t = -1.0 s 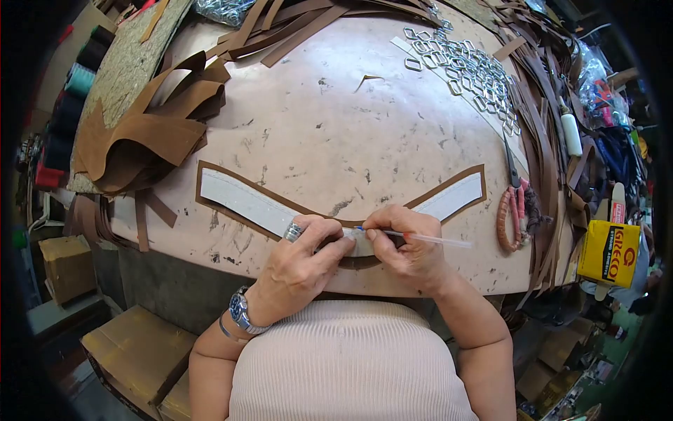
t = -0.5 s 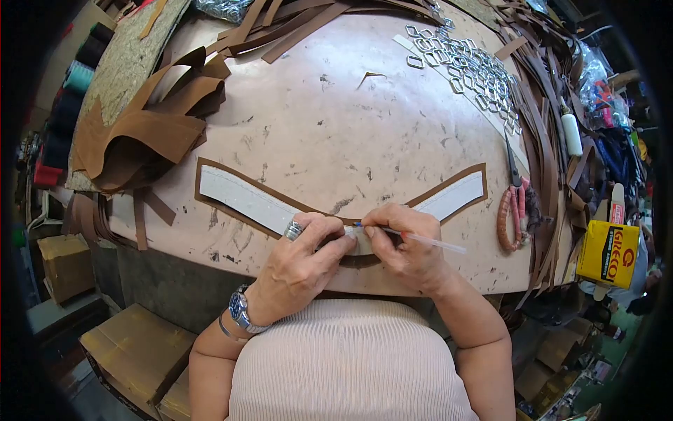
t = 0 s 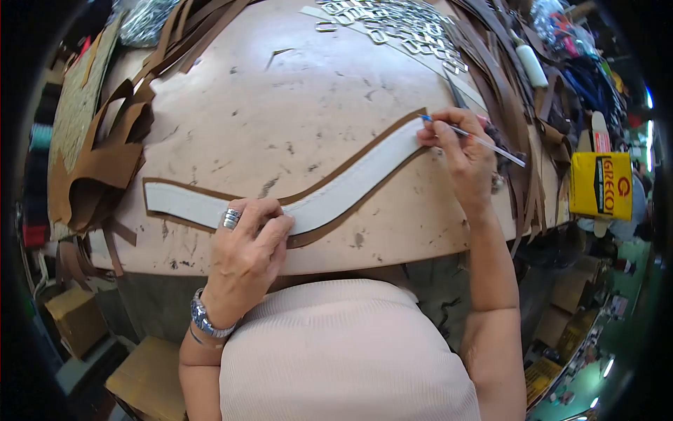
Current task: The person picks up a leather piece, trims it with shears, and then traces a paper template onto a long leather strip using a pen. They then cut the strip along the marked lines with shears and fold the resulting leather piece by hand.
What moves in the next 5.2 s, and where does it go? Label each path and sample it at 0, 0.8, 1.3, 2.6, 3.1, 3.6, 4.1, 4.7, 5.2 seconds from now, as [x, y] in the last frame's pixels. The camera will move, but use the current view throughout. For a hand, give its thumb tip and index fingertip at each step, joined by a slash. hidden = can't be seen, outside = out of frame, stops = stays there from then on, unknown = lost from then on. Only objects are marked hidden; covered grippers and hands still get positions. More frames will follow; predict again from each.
clear pen with blue tip: [473, 139] [469, 165] [473, 159] [502, 159] [440, 216] [436, 191] [439, 179] stops
curved white paper template: [301, 216] [301, 216] [301, 216] [311, 208] [293, 188] [258, 128] stops
curved brown leather strip: [302, 221] [302, 221] [302, 221] [302, 221] [302, 221] [302, 221] [290, 205] [300, 209] [346, 226]
left hand: [281, 234]/[292, 220] [382, 165]/[403, 146] [380, 166]/[402, 147] [333, 222]/[345, 188] [313, 199]/[324, 167] [293, 131]/[293, 108] [267, 210]/[257, 183] [303, 201]/[338, 142] [365, 141]/[383, 109]
right hand: [437, 121]/[432, 116] [429, 157]/[426, 157] [436, 155]/[431, 154] [467, 127]/[469, 116] [439, 197]/[439, 177] [439, 197]/[436, 173] [368, 251]/[360, 237] [250, 279]/[228, 257] [294, 341]/[293, 332]

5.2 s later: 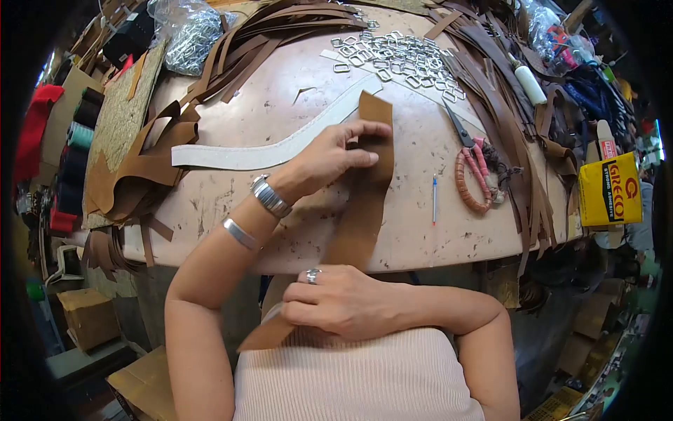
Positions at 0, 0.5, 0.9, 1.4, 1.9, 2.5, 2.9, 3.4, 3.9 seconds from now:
curved brown leather strip: [356, 234] [368, 157] [348, 162] [331, 180] [330, 185] [330, 187] [330, 187] [332, 190] [334, 192]
left hand: [371, 162]/[386, 136] [355, 159]/[374, 134] [327, 145]/[340, 129] [297, 137]/[296, 128] [291, 149]/[287, 143] [290, 151]/[283, 150] [289, 150]/[284, 149] [290, 151]/[284, 152] [297, 154]/[286, 149]
right hand: [302, 324]/[302, 315] [373, 175]/[372, 156] [360, 189]/[363, 185] [353, 198]/[365, 198] [356, 198]/[364, 197] [356, 192]/[367, 197] [355, 192]/[366, 197] [357, 193]/[367, 196] [359, 192]/[361, 184]

